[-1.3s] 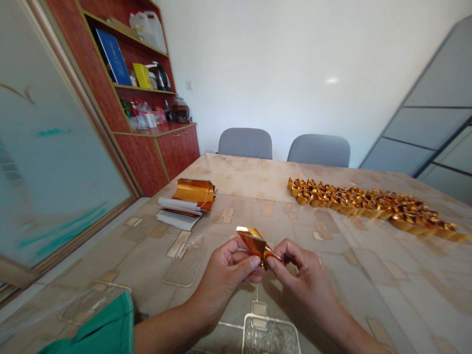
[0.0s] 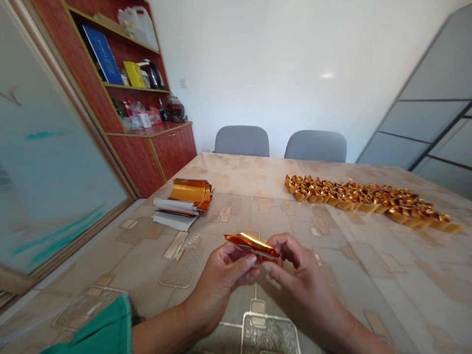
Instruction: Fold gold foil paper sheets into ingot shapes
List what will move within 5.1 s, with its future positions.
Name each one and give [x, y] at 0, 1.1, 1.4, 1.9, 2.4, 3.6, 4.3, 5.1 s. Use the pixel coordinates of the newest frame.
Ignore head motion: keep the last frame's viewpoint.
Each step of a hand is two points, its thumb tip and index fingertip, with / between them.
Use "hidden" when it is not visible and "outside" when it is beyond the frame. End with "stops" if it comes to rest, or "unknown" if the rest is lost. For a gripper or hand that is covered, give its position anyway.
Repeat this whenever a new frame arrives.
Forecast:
left hand: [259, 255]/[257, 249] [256, 250]/[252, 251] [258, 259]/[256, 253] [263, 262]/[261, 257] [263, 259]/[258, 253] [260, 253]/[255, 248] [258, 252]/[255, 246] [259, 254]/[244, 254]
right hand: [264, 263]/[266, 258] [272, 272]/[266, 266] [271, 263]/[271, 259] [266, 262]/[273, 268] [260, 264]/[269, 257] [262, 252]/[273, 267] [254, 262]/[256, 268] [255, 260]/[253, 268]

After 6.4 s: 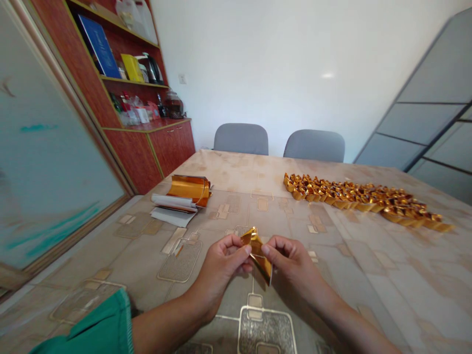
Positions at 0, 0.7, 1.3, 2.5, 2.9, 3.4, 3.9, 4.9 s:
left hand: [257, 247]/[246, 251] [254, 249]/[247, 254] [258, 250]/[249, 253] [261, 256]/[251, 257] [262, 257]/[253, 260] [262, 260]/[252, 260] [260, 253]/[250, 256] [256, 249]/[246, 255]
right hand: [260, 246]/[266, 263] [260, 271]/[251, 266] [263, 277]/[257, 268] [264, 253]/[271, 262] [261, 255]/[270, 265] [260, 257]/[268, 266] [262, 253]/[265, 258] [263, 258]/[267, 262]

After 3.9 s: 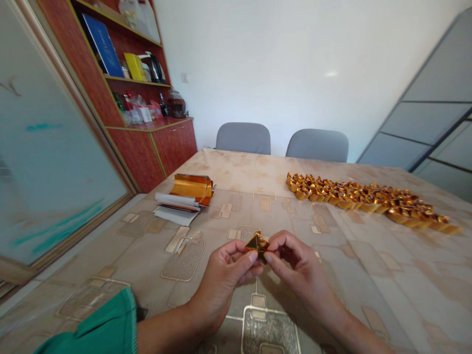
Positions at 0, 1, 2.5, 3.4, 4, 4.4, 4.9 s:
right hand: [266, 253]/[269, 258] [266, 258]/[270, 262] [264, 255]/[271, 262] [266, 251]/[269, 259] [260, 256]/[265, 263] [254, 263]/[261, 260] [259, 257]/[265, 264]

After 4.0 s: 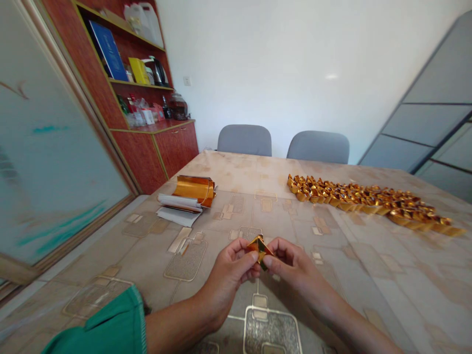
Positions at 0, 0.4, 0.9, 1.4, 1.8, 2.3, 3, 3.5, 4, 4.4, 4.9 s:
gold foil paper ingot: [260, 249] [263, 250] [262, 252] [267, 249] [262, 256] [260, 260] [259, 246] [259, 245] [262, 250] [265, 249] [267, 256]
left hand: [263, 252]/[256, 253] [261, 249]/[254, 251] [264, 257]/[255, 259] [261, 250]/[258, 256] [260, 247]/[255, 254] [260, 245]/[256, 254] [257, 245]/[249, 248] [257, 245]/[250, 246] [260, 247]/[255, 246] [259, 245]/[255, 250] [263, 249]/[257, 253]
right hand: [262, 256]/[267, 263] [256, 264]/[263, 261] [261, 258]/[267, 264] [267, 251]/[270, 259] [260, 260]/[267, 269] [258, 263]/[264, 273] [264, 255]/[270, 264] [265, 253]/[269, 265] [264, 256]/[266, 262] [265, 250]/[274, 258] [275, 249]/[267, 261]

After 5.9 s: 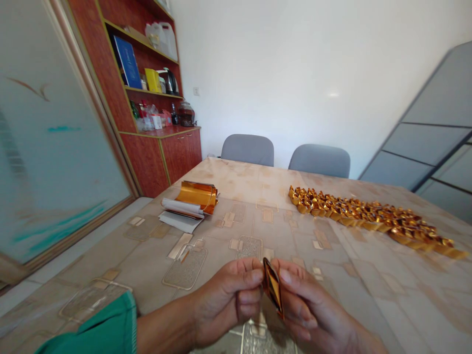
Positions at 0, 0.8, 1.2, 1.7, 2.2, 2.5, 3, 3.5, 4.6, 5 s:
gold foil paper ingot: [272, 284] [261, 284] [260, 282] [258, 272] [258, 266] [259, 273] [255, 281] [253, 279] [246, 260] [263, 262]
left hand: [267, 275]/[270, 280] [268, 279]/[260, 264] [266, 271]/[262, 265] [261, 265]/[262, 255] [258, 267]/[262, 255] [261, 267]/[264, 254] [266, 275]/[263, 267] [262, 270]/[263, 266] [252, 259]/[251, 253] [261, 262]/[261, 255]
right hand: [279, 272]/[275, 286] [272, 270]/[276, 290] [271, 268]/[280, 297] [275, 266]/[274, 277] [283, 271]/[270, 277] [272, 281]/[262, 281] [269, 273]/[264, 284] [269, 273]/[259, 277] [269, 267]/[269, 247] [262, 278]/[257, 250]

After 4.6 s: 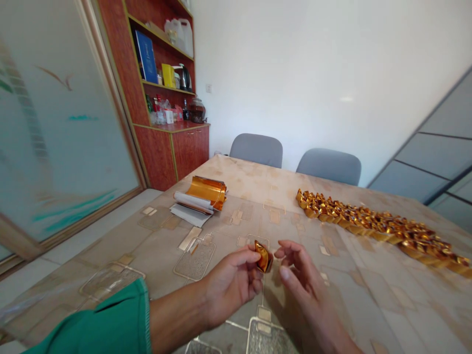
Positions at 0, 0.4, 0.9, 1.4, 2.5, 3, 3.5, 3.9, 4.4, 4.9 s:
gold foil paper ingot: [263, 257] [279, 260] [354, 235] [421, 259] [416, 252] stops
gold foil sheet with white back: hidden hidden hidden hidden hidden hidden [200, 200] [202, 188] [289, 279] [284, 273]
left hand: [262, 258]/[260, 252] [271, 261]/[270, 254] [265, 259]/[263, 249] [268, 261]/[263, 252] [267, 256]/[264, 260] [197, 192]/[205, 189] [193, 198]/[193, 203] [193, 186]/[200, 185] [262, 299]/[285, 315] [262, 273]/[277, 272]
right hand: [280, 267]/[279, 248] [271, 277]/[267, 249] [332, 237]/[327, 230] [411, 265]/[403, 259] [399, 244]/[398, 243] [302, 250]/[295, 252] [304, 254]/[297, 258] [309, 250]/[304, 252] [306, 266]/[298, 254] [312, 287]/[298, 287]

